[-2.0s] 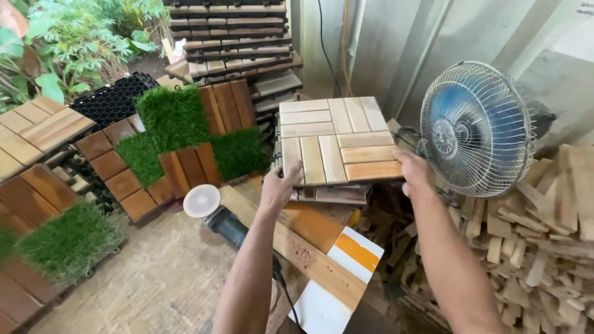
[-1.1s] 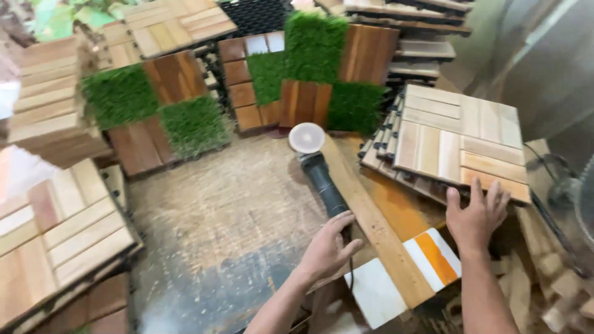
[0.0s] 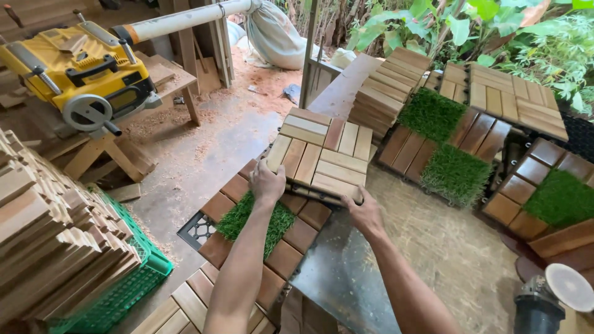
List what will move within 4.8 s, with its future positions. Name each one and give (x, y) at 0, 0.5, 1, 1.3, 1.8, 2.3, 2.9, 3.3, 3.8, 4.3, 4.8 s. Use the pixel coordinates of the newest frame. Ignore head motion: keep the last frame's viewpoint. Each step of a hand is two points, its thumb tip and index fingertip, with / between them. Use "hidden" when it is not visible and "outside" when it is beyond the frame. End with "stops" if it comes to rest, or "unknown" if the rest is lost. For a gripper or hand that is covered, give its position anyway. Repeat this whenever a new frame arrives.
wooden deck tile with a dark red slat: (320, 151) (338, 180) (413, 237) (441, 250) (439, 255) (424, 261) stops
left hand: (284, 167)/(269, 162) (302, 189)/(287, 192) (363, 249)/(352, 237) (392, 267)/(378, 241) (396, 264)/(382, 250) (388, 260)/(372, 252) (381, 280)/(367, 244) (417, 288)/(424, 269) (402, 232)/(392, 210) (411, 239)/(399, 201) (415, 245)/(400, 214)
right hand: (343, 196)/(360, 185) (380, 214)/(381, 209) (444, 302)/(460, 282) outside/(506, 311) outside/(496, 311) (473, 321)/(480, 311) (450, 314)/(474, 308) (413, 291)/(420, 269) (465, 229)/(492, 237) (365, 236)/(366, 213) (421, 217)/(430, 205)

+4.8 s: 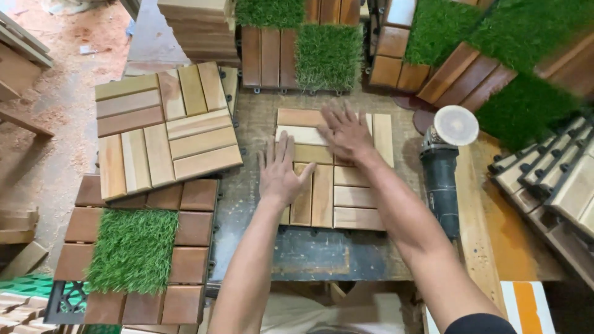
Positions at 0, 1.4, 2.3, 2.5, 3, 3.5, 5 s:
left hand: (317, 166)/(292, 138) (345, 203)/(339, 177) (298, 148)/(277, 130) (294, 141)/(272, 125) (292, 145)/(277, 130) (322, 201)/(300, 171) (317, 159)/(289, 141)
right hand: (315, 128)/(321, 106) (404, 209)/(411, 188) (310, 120)/(338, 106) (277, 135)/(286, 113) (370, 119)/(382, 109) (379, 215)/(398, 193) (343, 145)/(373, 129)

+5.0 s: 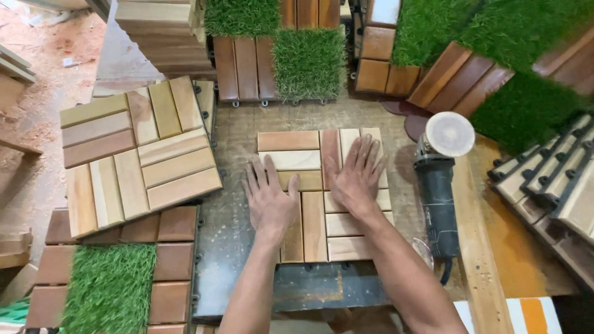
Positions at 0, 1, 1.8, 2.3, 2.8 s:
angle grinder with sanding disc: (438, 187) (438, 187) (432, 170) (435, 207) (426, 191)
left hand: (297, 178)/(267, 159) (280, 177)/(265, 160) (400, 237)/(374, 195) (428, 266)/(416, 229) (429, 259)/(402, 219)
right hand: (325, 160)/(357, 140) (336, 153)/(351, 132) (416, 185)/(454, 166) (422, 213)/(422, 192) (431, 191)/(447, 169)

